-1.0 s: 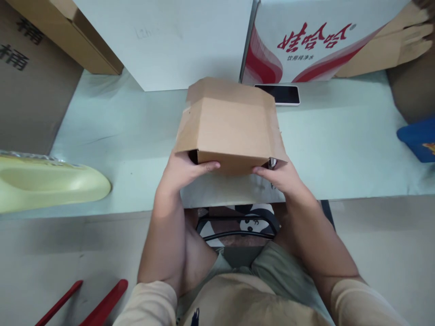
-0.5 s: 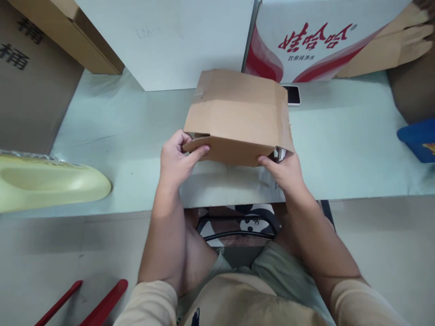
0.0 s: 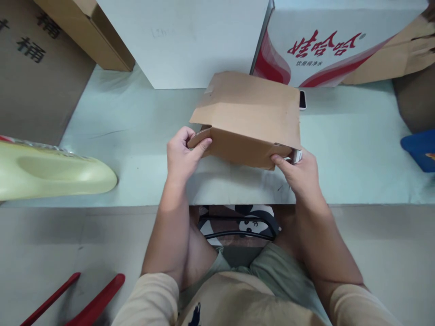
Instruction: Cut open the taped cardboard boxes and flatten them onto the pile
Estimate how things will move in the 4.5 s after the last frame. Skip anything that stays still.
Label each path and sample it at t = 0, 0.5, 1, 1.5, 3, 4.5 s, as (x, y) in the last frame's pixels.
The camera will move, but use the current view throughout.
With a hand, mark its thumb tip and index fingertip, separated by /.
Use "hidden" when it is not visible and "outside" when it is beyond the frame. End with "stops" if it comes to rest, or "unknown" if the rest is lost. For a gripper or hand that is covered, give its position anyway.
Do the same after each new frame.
plain brown cardboard box: (247, 120) (245, 121) (239, 139) (244, 146) (226, 113) hidden
white utility knife: (296, 158) (296, 163) (303, 165) (326, 163) (301, 165) hidden
left hand: (210, 140)/(192, 147) (215, 145)/(206, 139) unknown
right hand: (269, 156)/(277, 154) (292, 139)/(290, 151) (291, 149)/(287, 142) (321, 146)/(307, 147) (296, 150)/(289, 152) unknown

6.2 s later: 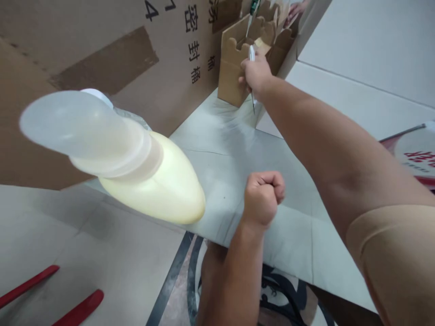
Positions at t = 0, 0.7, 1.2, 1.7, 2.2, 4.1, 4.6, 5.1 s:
brown cardboard box with clear tape: (239, 63) (290, 169) (385, 256) (385, 242) (385, 228) (407, 183) (416, 184) (365, 218)
white utility knife: (252, 72) outside outside outside outside outside outside outside
left hand: (276, 200)/(270, 201) (321, 282)/outside (365, 210)/(383, 202) (374, 211)/(380, 208) (401, 220)/(375, 202) (347, 198)/(323, 201) (348, 199)/(327, 207) (342, 232)/(318, 250)
right hand: (239, 65)/(237, 61) (421, 242)/(379, 233) outside outside outside outside outside outside/(428, 275)

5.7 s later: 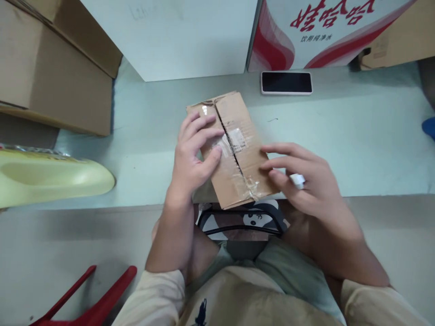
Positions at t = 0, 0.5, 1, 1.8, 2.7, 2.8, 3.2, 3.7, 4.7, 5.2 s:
white utility knife: (296, 180) (289, 175) (281, 170) (270, 172) (275, 176) (277, 177) (283, 189) (301, 205) (345, 204) (338, 206)
left hand: (224, 150)/(224, 136) (221, 149)/(222, 130) (225, 155)/(219, 128) (223, 153)/(221, 130) (225, 154)/(220, 130) (224, 153)/(220, 130) (224, 153)/(220, 129) (230, 159)/(223, 129) (231, 166)/(228, 168) (229, 170)/(229, 144)

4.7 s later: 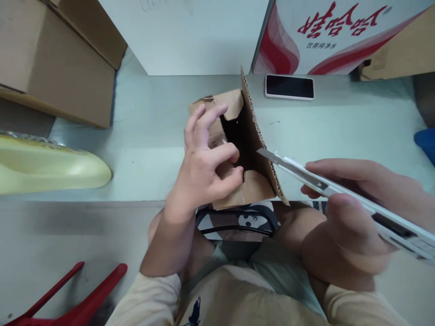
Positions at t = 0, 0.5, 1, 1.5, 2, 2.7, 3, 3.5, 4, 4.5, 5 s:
brown cardboard box with clear tape: (238, 148) (232, 149) (231, 150) (230, 152) (230, 151) (230, 151) (230, 151) (229, 152) (230, 154) (229, 154) (233, 153)
white utility knife: (350, 204) (343, 206) (339, 208) (337, 207) (338, 208) (337, 208) (337, 208) (332, 210) (313, 181) (270, 181) (293, 166)
left hand: (234, 165)/(231, 167) (232, 168)/(234, 143) unknown
right hand: (319, 187)/(299, 180) (304, 195)/(287, 187) (307, 191)/(285, 186) (299, 198)/(283, 189) (303, 193)/(284, 189) (303, 198)/(282, 190) (302, 200)/(283, 191) (297, 206)/(279, 189) (267, 192)/(260, 174) (246, 195)/(240, 174) (263, 178)/(268, 149)

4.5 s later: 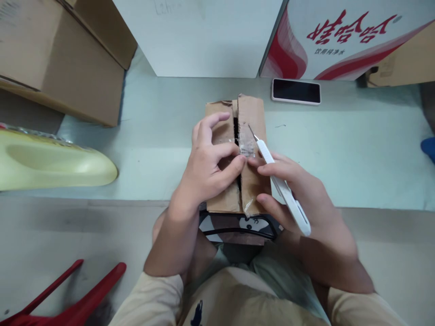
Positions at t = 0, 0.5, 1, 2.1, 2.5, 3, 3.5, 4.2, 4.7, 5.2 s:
brown cardboard box with clear tape: (239, 156) (243, 155) (243, 155) (244, 154) (244, 154) (242, 155) (241, 154) (243, 155) (236, 155) (217, 126)
white utility knife: (282, 184) (311, 169) (308, 169) (307, 168) (307, 170) (305, 169) (305, 169) (301, 170) (309, 166) (290, 149)
left hand: (245, 159)/(237, 163) (249, 154)/(242, 133) (251, 158)/(255, 139) (248, 156)/(255, 135) (244, 156)/(252, 151) (229, 157)/(254, 146) (228, 159)/(252, 136) (233, 160)/(257, 130) (250, 167)/(229, 117) (201, 126)/(183, 116)
right hand: (256, 198)/(252, 176) (274, 181)/(280, 152) (271, 185)/(276, 155) (269, 185)/(275, 155) (269, 184)/(272, 157) (268, 184)/(272, 156) (267, 184)/(271, 158) (268, 184)/(273, 157) (278, 182)/(278, 151) (282, 157)/(279, 141)

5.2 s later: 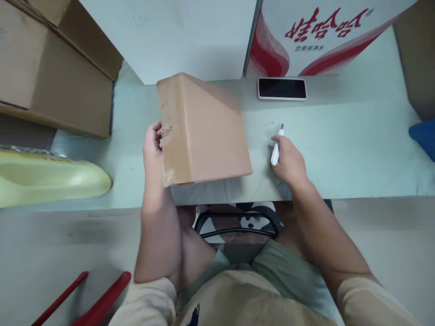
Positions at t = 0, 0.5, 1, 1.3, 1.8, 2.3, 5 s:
brown cardboard box with clear tape: (203, 131) (220, 117) (215, 110) (222, 109) (232, 117) (229, 115) (236, 171)
white utility knife: (277, 148) (258, 163) (258, 163) (258, 163) (258, 163) (258, 163) hidden
left hand: (185, 133)/(169, 124) (182, 137)/(178, 124) (178, 137)/(178, 132) (185, 139)/(184, 128) (209, 143)/(200, 134) (223, 155)/(209, 134) (201, 145)/(199, 152)
right hand: (272, 156)/(269, 140) (261, 157)/(254, 148) (255, 164)/(249, 143) (267, 155)/(260, 128) (257, 149)/(267, 130) (268, 141)/(278, 133) (324, 128)/(287, 141)

